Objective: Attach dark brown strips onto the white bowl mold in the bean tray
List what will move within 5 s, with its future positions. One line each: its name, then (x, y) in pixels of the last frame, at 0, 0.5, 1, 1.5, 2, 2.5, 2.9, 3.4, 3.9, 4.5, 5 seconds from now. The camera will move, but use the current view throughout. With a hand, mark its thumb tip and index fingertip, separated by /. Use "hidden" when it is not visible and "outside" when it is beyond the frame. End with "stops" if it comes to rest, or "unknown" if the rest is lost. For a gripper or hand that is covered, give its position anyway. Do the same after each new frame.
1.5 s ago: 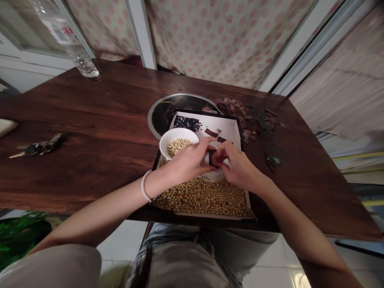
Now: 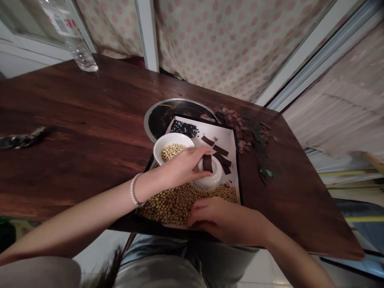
right hand: (201, 228)/(191, 234) (199, 221)/(197, 226) (216, 168)/(211, 167) (218, 167)/(216, 156) (213, 170)/(211, 149) (215, 167)/(211, 151) (215, 168)/(216, 157) (213, 173)/(211, 169) (214, 166)/(212, 166) (215, 168)/(216, 172) (218, 166)/(227, 168)

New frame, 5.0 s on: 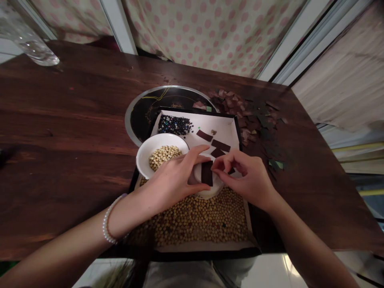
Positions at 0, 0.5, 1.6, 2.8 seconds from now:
left hand: (205, 185)/(209, 149) (205, 185)/(209, 149) (206, 187)/(211, 152) (134, 131)/(119, 102)
right hand: (218, 174)/(229, 177) (216, 171)/(215, 179) (215, 172)/(218, 175) (177, 163)/(186, 164)

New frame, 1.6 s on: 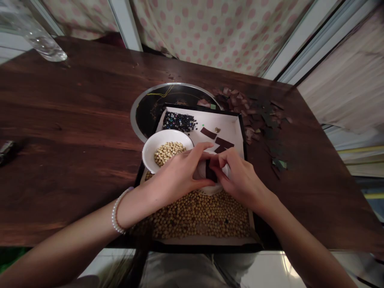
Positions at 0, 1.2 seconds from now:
left hand: (210, 182)/(216, 147) (144, 122)/(129, 94)
right hand: (219, 168)/(222, 170) (183, 157)/(191, 158)

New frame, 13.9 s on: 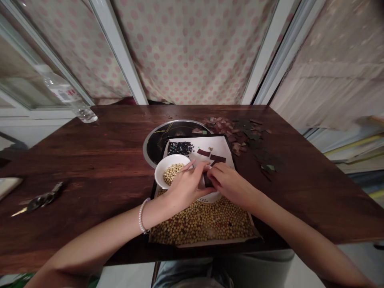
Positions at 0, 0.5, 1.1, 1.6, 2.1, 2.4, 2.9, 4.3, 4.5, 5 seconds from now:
small clear plastic piece: (197, 159) (197, 159) hidden hidden hidden (227, 214) stops
left hand: (212, 189)/(211, 167) (213, 190)/(211, 167) (213, 192)/(207, 172) (214, 188)/(209, 159) (214, 186)/(211, 161) (213, 185)/(211, 160) (214, 191)/(211, 163) stops
right hand: (212, 180)/(208, 181) (213, 181)/(212, 186) (189, 155)/(184, 157) (221, 171)/(223, 171) (232, 230)/(224, 236) (225, 206)/(221, 205) (217, 180)/(213, 177) (217, 179)/(210, 174) (217, 182)/(214, 182) (216, 181)/(214, 181)

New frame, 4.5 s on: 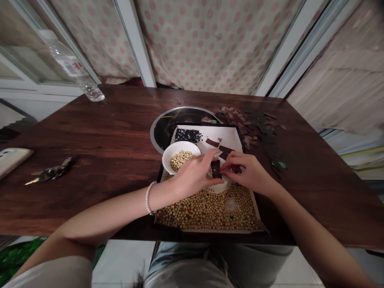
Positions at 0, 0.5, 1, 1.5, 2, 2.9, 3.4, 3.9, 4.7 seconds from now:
left hand: (221, 181)/(220, 153) (221, 182)/(220, 153) (222, 181)/(220, 151) (221, 180)/(220, 151) (222, 181)/(220, 152) (220, 181)/(214, 158) (221, 182)/(217, 147) stops
right hand: (225, 172)/(222, 171) (225, 171)/(222, 171) (221, 164)/(218, 165) (222, 164)/(218, 163) (223, 163)/(219, 163) (208, 146)/(206, 148) (217, 172)/(214, 172) (222, 165)/(220, 166) (223, 165)/(221, 166)

